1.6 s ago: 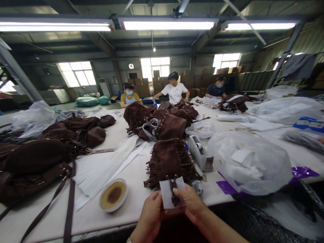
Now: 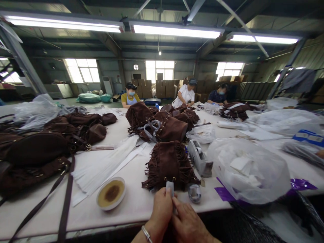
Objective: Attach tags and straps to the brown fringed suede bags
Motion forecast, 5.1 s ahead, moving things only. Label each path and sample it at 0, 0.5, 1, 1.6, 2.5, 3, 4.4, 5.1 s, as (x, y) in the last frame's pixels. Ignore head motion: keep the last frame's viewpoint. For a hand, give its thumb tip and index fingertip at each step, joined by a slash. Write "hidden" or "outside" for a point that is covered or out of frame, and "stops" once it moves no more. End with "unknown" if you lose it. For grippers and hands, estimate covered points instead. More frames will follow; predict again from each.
left hand: (173, 186)/(174, 195) (174, 185)/(174, 195) (174, 186)/(175, 194) (174, 186)/(175, 195) (167, 192)/(171, 193) (167, 192)/(170, 192) (171, 200)/(174, 203) (174, 201)/(177, 202)
right hand: (177, 219)/(166, 206) (205, 152)/(206, 158) (203, 154)/(205, 157) (210, 168)/(210, 172) (171, 188)/(171, 192) (170, 186)/(173, 192) unknown

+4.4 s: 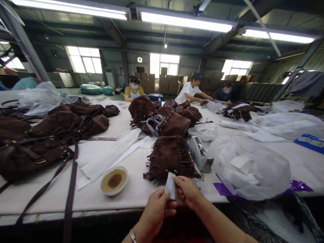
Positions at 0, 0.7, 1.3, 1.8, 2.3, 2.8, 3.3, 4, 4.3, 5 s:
white tissue paper piece: (171, 185) (172, 183) (172, 183) (172, 183) (172, 183) (169, 184) (170, 180) (171, 186) (171, 186) (173, 176)

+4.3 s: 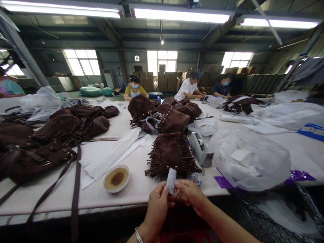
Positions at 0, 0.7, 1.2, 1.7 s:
white tissue paper piece: (171, 181) (173, 172) (164, 153) (167, 156)
brown fringed suede bag: (171, 153) (171, 149) (159, 144) (159, 144)
left hand: (170, 186)/(172, 185) (157, 176)/(157, 170) (156, 177)/(158, 179) (156, 176)/(159, 178)
right hand: (175, 185)/(176, 191) (174, 177)/(176, 179) (164, 158)/(164, 156) (163, 176)/(157, 173)

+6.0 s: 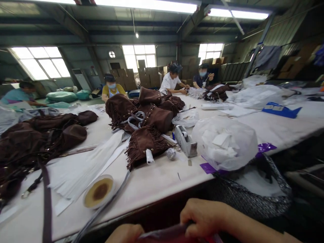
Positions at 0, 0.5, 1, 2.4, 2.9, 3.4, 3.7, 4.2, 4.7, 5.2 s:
paper-wrapped bag strap: (159, 234) (164, 224) (166, 216) (165, 186) (169, 200) (169, 192) (167, 182) (160, 181) (163, 180) (162, 178)
right hand: (187, 237)/(183, 234) (179, 234)/(177, 227) (176, 219)/(175, 214) (176, 167)/(180, 179) (180, 167)/(182, 174) (167, 174)/(169, 180) (165, 172)/(165, 178) (169, 178)/(165, 179) (165, 178)/(166, 180) (163, 176)/(161, 177)

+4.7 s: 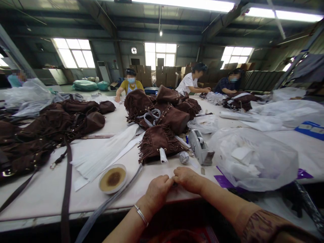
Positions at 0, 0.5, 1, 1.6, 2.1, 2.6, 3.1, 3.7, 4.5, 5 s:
paper-wrapped bag strap: (174, 182) (173, 180) (172, 179) (175, 179) (176, 180) (177, 180) (175, 176) (178, 176) (173, 176) (172, 175)
left hand: (168, 187)/(172, 186) (169, 182)/(170, 186) (169, 184)/(171, 181) (174, 184)/(176, 185) (175, 184)/(176, 184) (176, 184)/(177, 187) (175, 184)/(180, 183) (176, 183)/(176, 185) (174, 185)/(174, 185) (169, 186)/(173, 185)
right hand: (176, 181)/(177, 183) (175, 178)/(172, 179) (177, 177)/(171, 178) (177, 179)/(172, 180) (179, 177)/(173, 177) (178, 178)/(175, 181) (178, 177)/(170, 174) (180, 182)/(178, 185) (177, 175)/(175, 178) (175, 177)/(174, 178)

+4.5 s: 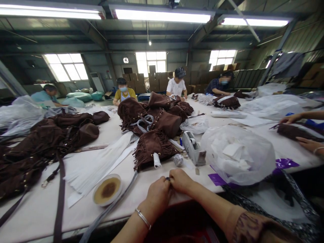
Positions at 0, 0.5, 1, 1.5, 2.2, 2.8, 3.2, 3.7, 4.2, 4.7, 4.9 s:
paper-wrapped bag strap: (168, 180) (167, 180) (167, 188) (168, 189) (167, 181) (165, 181) (165, 193) (167, 192) (167, 188) (166, 183) (163, 185)
left hand: (169, 189)/(169, 189) (165, 190)/(168, 189) (162, 196)/(164, 196) (164, 200)/(168, 193) (163, 190)/(166, 190) (163, 189)/(164, 191) (161, 191)/(166, 189) (165, 185)/(167, 188) (169, 201)/(169, 190) (168, 192)/(166, 193) (164, 194)/(163, 191)
right hand: (172, 179)/(171, 181) (170, 180)/(170, 182) (168, 184)/(166, 185) (169, 183)/(168, 185) (168, 180)/(170, 180) (166, 180)/(168, 180) (169, 180)/(169, 180) (169, 179)/(169, 182) (169, 180)/(169, 182) (169, 182)/(169, 183) (166, 185)/(166, 184)

